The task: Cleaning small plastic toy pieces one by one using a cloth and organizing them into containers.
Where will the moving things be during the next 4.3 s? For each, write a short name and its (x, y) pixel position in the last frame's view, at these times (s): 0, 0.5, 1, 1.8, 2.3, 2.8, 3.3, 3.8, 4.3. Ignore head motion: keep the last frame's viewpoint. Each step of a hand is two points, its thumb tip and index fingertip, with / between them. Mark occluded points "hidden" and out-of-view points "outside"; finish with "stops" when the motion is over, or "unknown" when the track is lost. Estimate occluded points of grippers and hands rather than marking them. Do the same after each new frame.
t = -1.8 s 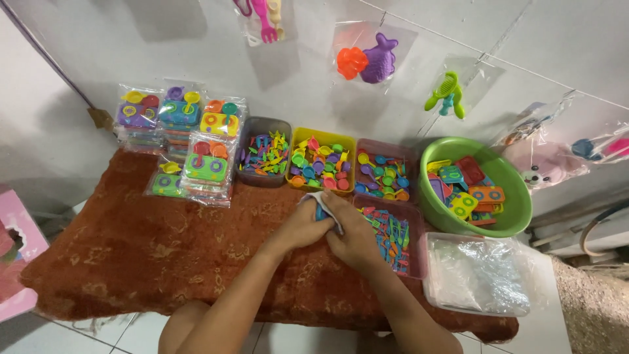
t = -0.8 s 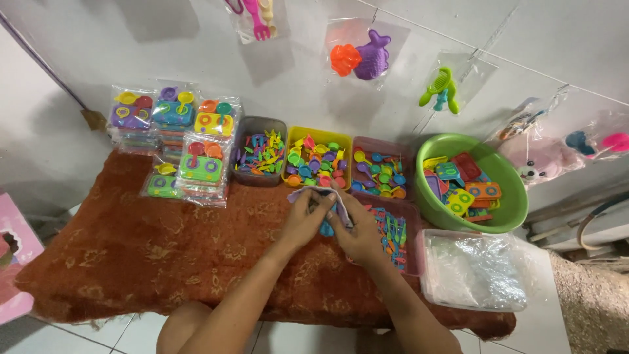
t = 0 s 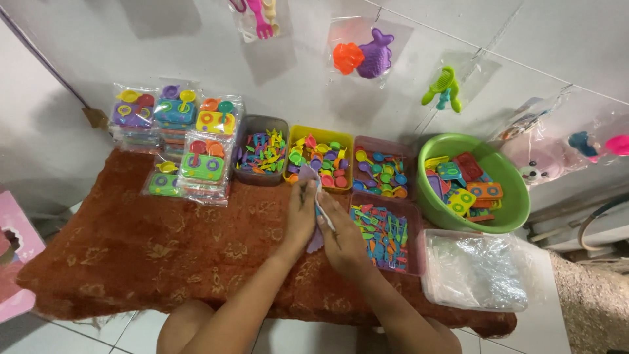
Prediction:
purple and white cloth: (314, 202) (316, 193) (321, 195) (316, 204) (326, 199) (325, 196) (319, 185) (318, 190) (312, 198)
blue toy stove: (319, 211) (307, 212) (305, 208) (306, 221) (307, 214) (311, 213) (322, 209) (296, 198) hidden
left hand: (314, 182)/(316, 182) (303, 177)/(314, 190) (296, 177)/(310, 187) (285, 184)/(303, 189) (299, 185)/(314, 190) (301, 180)/(314, 186) (315, 188)/(326, 184) (280, 180)/(293, 179) (292, 182)/(305, 186)
right hand: (320, 219)/(314, 194) (311, 224)/(303, 199) (316, 218)/(303, 196) (309, 225)/(296, 204) (319, 217)/(307, 197) (322, 213)/(308, 193) (333, 204)/(325, 183) (312, 220)/(307, 195) (302, 228)/(294, 203)

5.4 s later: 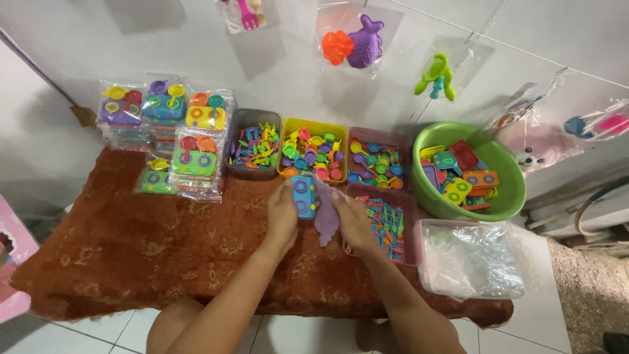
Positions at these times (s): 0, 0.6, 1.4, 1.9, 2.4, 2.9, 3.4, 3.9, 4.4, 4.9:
purple and white cloth: (325, 211) (347, 204) (311, 196) (294, 188) (308, 188) (325, 189) (341, 200) (356, 198) (349, 198) (338, 202)
blue toy stove: (304, 197) (320, 251) (315, 252) stops
small purple toy pan: hidden hidden hidden hidden (315, 190) (331, 185) hidden hidden hidden hidden
left hand: (292, 176)/(306, 187) (325, 238)/(316, 244) (298, 197)/(303, 207) (305, 173)/(318, 181) (291, 179)/(304, 180) (313, 168)/(323, 176) (339, 196)/(335, 202) (343, 193)/(341, 192) (340, 197)/(334, 192) (329, 201)/(320, 197)
right hand: (317, 190)/(323, 191) (364, 178)/(360, 185) (389, 161)/(390, 159) (370, 174)/(369, 175) (319, 198)/(319, 201) (336, 200)/(330, 194) (338, 203)/(348, 189) (352, 203)/(358, 198) (351, 208)/(354, 198) (340, 206)/(342, 203)

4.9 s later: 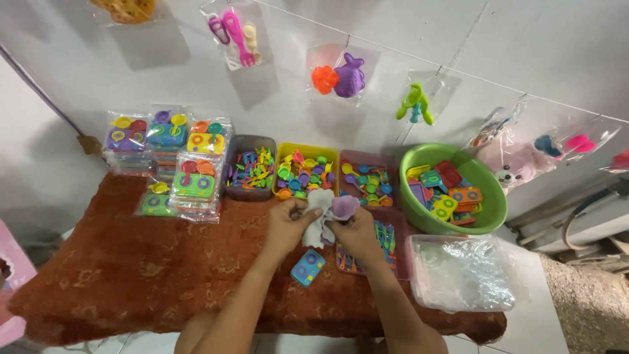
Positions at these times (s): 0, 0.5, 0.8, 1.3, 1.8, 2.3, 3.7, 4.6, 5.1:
left hand: (320, 213)/(311, 210) (324, 209)/(314, 203) (323, 204)/(315, 201) (319, 214)/(319, 203) (319, 214)/(324, 203) (323, 215)/(327, 202) (319, 206)/(315, 198) (322, 213)/(321, 205) (319, 207)/(315, 208)
right hand: (329, 218)/(332, 214) (334, 219)/(332, 204) (338, 204)/(341, 200) (333, 210)/(334, 211) (332, 205)/(333, 213) (331, 208)/(334, 208) (333, 215)/(325, 211) (340, 204)/(340, 196) (331, 215)/(330, 206)

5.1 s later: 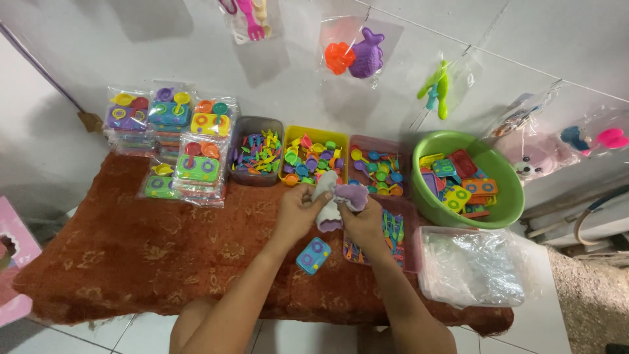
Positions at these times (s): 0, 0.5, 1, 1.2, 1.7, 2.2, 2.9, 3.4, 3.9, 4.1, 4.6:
purple and white cloth: (337, 200) (339, 201) (332, 200) (332, 202) (339, 195) (341, 199) (346, 203) (348, 204) (329, 205) (331, 208) (287, 189)
small purple toy pan: hidden hidden hidden hidden hidden hidden hidden hidden (340, 183) (345, 187) (313, 226)
left hand: (328, 195)/(323, 197) (329, 198)/(331, 192) (322, 196)/(320, 201) (325, 199)/(326, 197) (331, 194)/(326, 200) (332, 207)/(334, 195) (331, 215)/(334, 221) (331, 213)/(338, 216) (328, 193)/(318, 206) (328, 201)/(315, 215) (260, 161)/(270, 163)
right hand: (340, 204)/(340, 195) (344, 199)/(341, 200) (341, 196)/(333, 199) (334, 201)/(335, 199) (345, 192)/(344, 194) (349, 187)/(353, 194) (351, 190)/(347, 203) (348, 194)/(348, 192) (356, 194)/(360, 172) (356, 186)/(353, 183) (322, 215)/(324, 213)

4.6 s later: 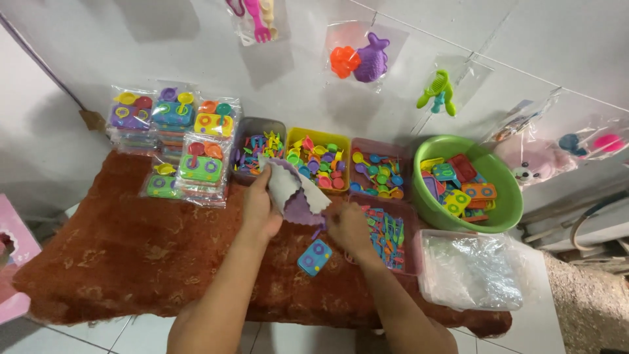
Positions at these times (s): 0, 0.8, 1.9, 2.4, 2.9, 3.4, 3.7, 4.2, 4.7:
purple and white cloth: (295, 193) (276, 187) (247, 182) (253, 180) (291, 186) (308, 195) (281, 185) (316, 197) (316, 198)
small purple toy pan: (319, 229) (306, 235) stops
small yellow toy pot: hidden hidden hidden hidden (301, 192) (294, 190) (283, 179) (315, 191) (313, 190)
left hand: (269, 165)/(278, 167) (262, 175)/(265, 174) (237, 168)/(242, 172) (247, 165)/(254, 172) (303, 175)/(301, 178) (292, 195)/(294, 202) (279, 180)/(281, 177) (309, 194)/(308, 197) (307, 191)/(308, 183)
right hand: (328, 219)/(330, 217) (342, 194)/(344, 193) (308, 157)/(306, 154) (303, 154)/(301, 149) (304, 197)/(298, 187) (256, 280)/(276, 218) (293, 246)/(298, 246) (254, 318)/(247, 304) (322, 211)/(330, 197)

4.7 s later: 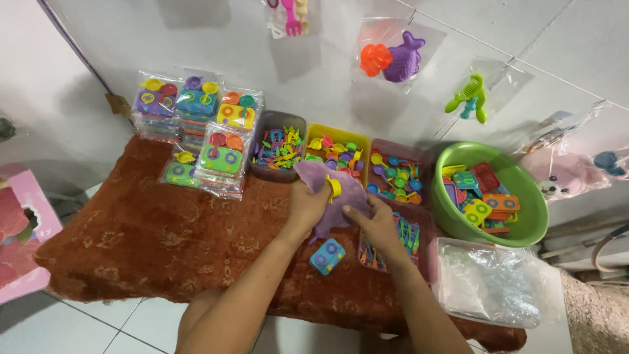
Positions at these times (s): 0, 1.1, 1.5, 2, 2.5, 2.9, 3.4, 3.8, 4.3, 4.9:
purple and white cloth: (336, 197) (338, 195) (350, 192) (349, 194) (354, 197) (352, 199) (360, 197) (360, 196) (349, 188) (346, 189)
left hand: (328, 189)/(329, 180) (327, 184)/(327, 182) (340, 198)/(342, 199) (337, 199)/(337, 184) (353, 195)/(347, 207) (317, 175)/(346, 185) (355, 198)/(355, 189) (353, 195)/(353, 190) (344, 195)/(347, 187) (343, 191)/(346, 180)
right hand: (342, 210)/(350, 197) (353, 209)/(355, 199) (353, 208)/(349, 200) (355, 211)/(352, 200) (360, 208)/(364, 200) (362, 206)/(368, 197) (354, 201)/(363, 183) (365, 209)/(363, 200) (348, 202)/(352, 208) (347, 206)/(349, 210)

